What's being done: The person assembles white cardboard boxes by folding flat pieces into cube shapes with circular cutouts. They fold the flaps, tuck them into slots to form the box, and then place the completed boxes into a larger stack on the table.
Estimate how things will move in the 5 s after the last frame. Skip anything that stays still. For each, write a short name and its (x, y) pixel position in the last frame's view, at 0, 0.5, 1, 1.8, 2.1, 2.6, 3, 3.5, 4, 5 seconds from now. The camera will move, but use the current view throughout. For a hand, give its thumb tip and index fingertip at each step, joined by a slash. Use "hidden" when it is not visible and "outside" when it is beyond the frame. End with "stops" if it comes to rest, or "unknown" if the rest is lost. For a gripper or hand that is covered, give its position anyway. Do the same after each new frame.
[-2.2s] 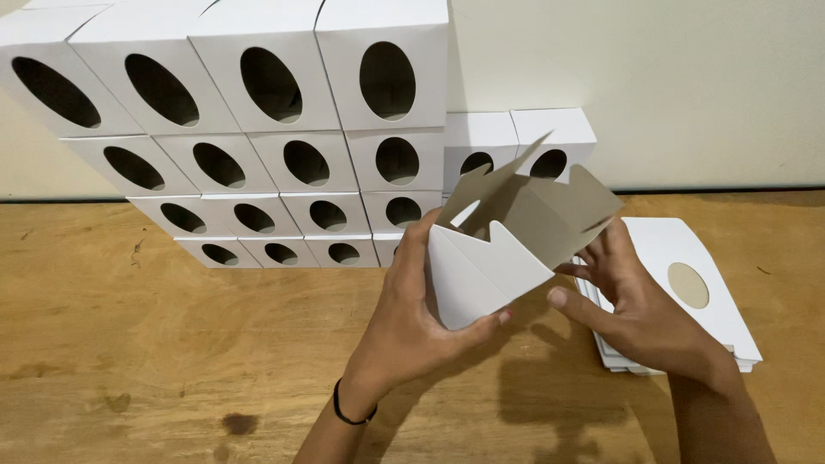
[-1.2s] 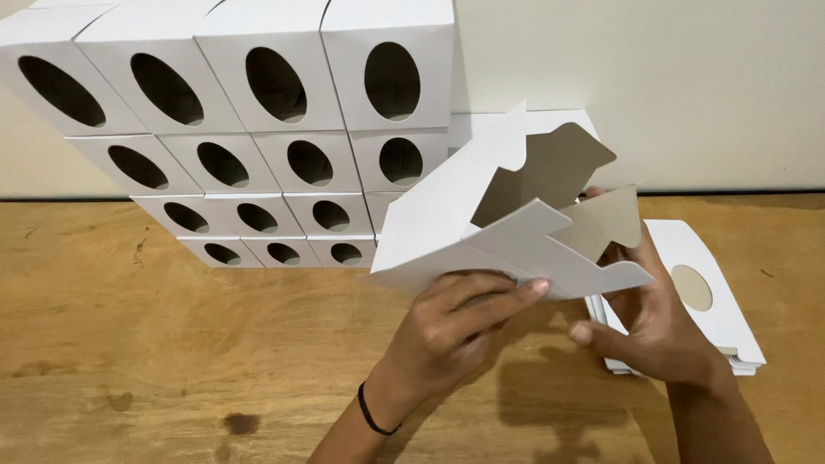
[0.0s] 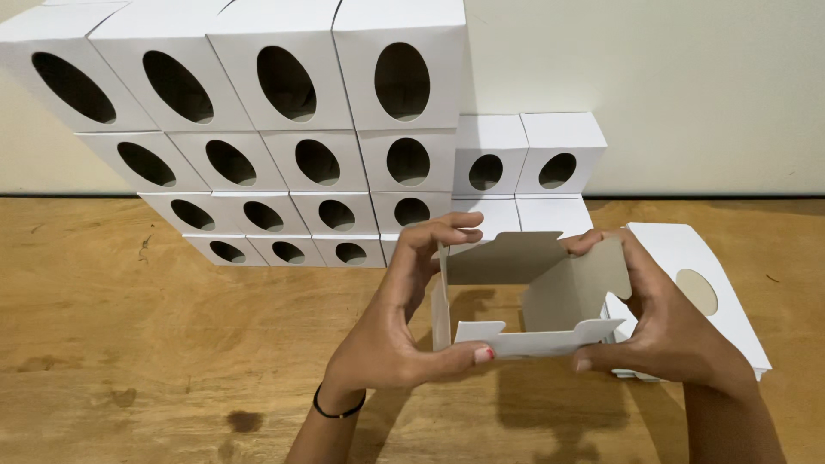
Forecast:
partly folded white cardboard box: (531, 294) (525, 299) (503, 294) (498, 291) (504, 295) (527, 291) (524, 291) (523, 321) (520, 326) (487, 342)
left hand: (489, 349)/(467, 240) (473, 299)/(431, 262) (462, 279)/(415, 257) (465, 274)/(415, 248) (478, 281)/(429, 217) (507, 299)/(508, 283) (516, 305)/(503, 316) (522, 323)/(518, 333) (511, 315)/(494, 325) (520, 317)/(508, 324)
right hand: (568, 366)/(571, 254) (579, 318)/(585, 263) (544, 320)/(628, 224) (506, 315)/(501, 304) (522, 305)/(515, 307) (550, 288)/(545, 303) (529, 306)/(526, 317) (529, 328)/(532, 334) (524, 316)/(524, 320) (514, 332)/(525, 339)

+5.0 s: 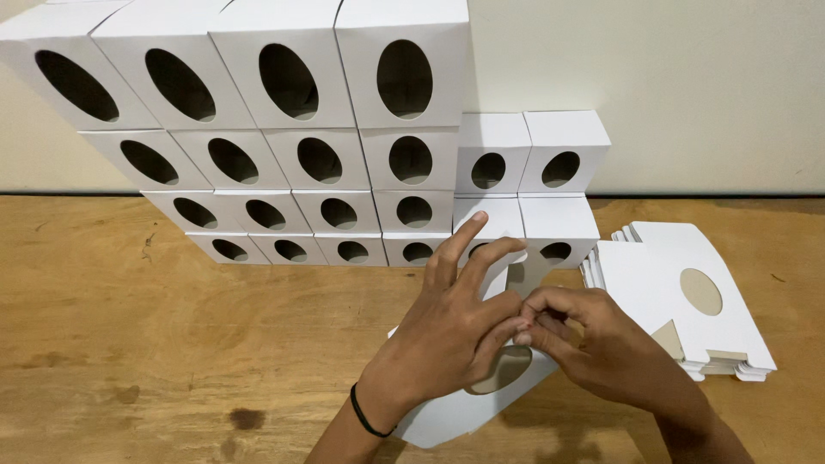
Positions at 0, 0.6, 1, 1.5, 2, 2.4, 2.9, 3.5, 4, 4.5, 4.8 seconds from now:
partly folded white cardboard box: (490, 342) (484, 342) (484, 334) (473, 328) (471, 320) (474, 312) (473, 312) (504, 255) (507, 240) (508, 234) (514, 228)
left hand: (522, 317)/(511, 324) (525, 309)/(501, 316) (522, 308)/(495, 314) (496, 288)/(469, 296) (493, 286)/(467, 296) (488, 277)/(463, 285) (476, 269)/(459, 277) (485, 316)/(466, 229) (493, 313)/(459, 223) (512, 288)/(530, 269) (522, 286)/(538, 282)
right hand: (516, 331)/(528, 338) (511, 321)/(513, 341) (512, 324)/(510, 333) (511, 324)/(521, 330) (514, 321)/(521, 325) (525, 313)/(526, 320) (533, 306)/(534, 315) (568, 290)/(558, 290) (563, 279)/(562, 248) (594, 281)/(563, 283) (600, 279)/(592, 248)

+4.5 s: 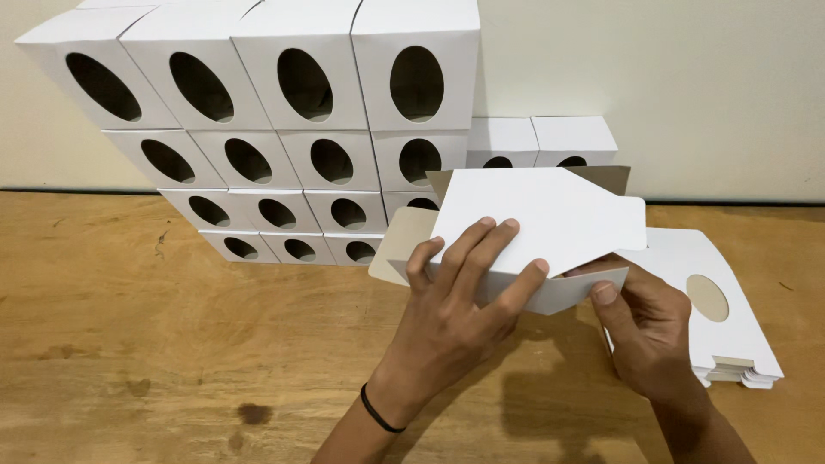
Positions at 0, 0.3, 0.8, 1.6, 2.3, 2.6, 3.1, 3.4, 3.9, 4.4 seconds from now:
partly folded white cardboard box: (516, 235) (522, 230) (535, 236) (528, 243) (535, 241) (528, 236) (523, 232) (524, 235) (511, 228) (514, 229)
left hand: (519, 288)/(537, 269) (529, 285)/(545, 281) (525, 300)/(562, 302) (571, 307)/(574, 293) (557, 308)/(567, 296) (554, 305)/(562, 293) (548, 304)/(559, 289) (542, 304)/(555, 287) (530, 295)/(544, 279) (531, 300)/(546, 279)
right hand: (601, 283)/(569, 285) (606, 280)/(599, 251) (592, 278)/(591, 288) (576, 304)/(589, 305) (573, 301)/(578, 304) (562, 302)/(570, 300) (564, 289)/(570, 302) (560, 293)/(566, 298) (555, 289)/(561, 293) (560, 289)/(562, 301)

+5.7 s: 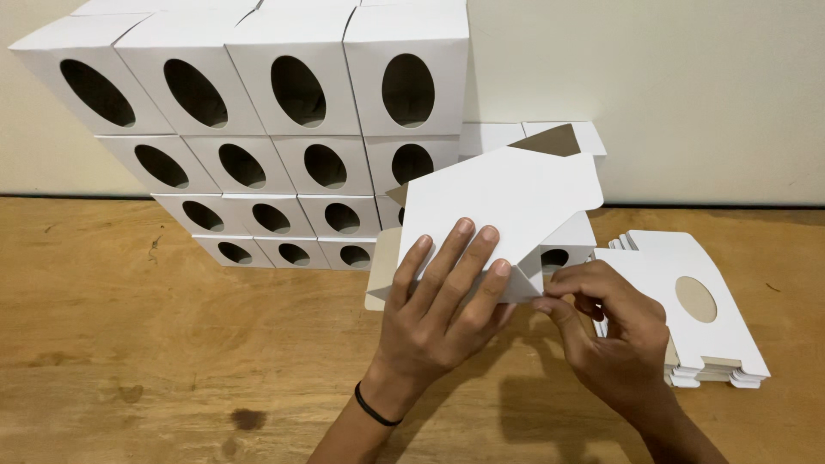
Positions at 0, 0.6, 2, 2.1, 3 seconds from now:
partly folded white cardboard box: (490, 223) (490, 224) (495, 229) (493, 237) (538, 309)
left hand: (513, 295)/(506, 268) (516, 296)/(501, 274) (517, 300)/(498, 267) (527, 304)/(491, 251) (526, 335)/(520, 250)
right hand: (539, 294)/(551, 294) (551, 292)/(552, 303) (544, 298)/(547, 307) (546, 299)/(548, 297) (571, 276)/(573, 254)

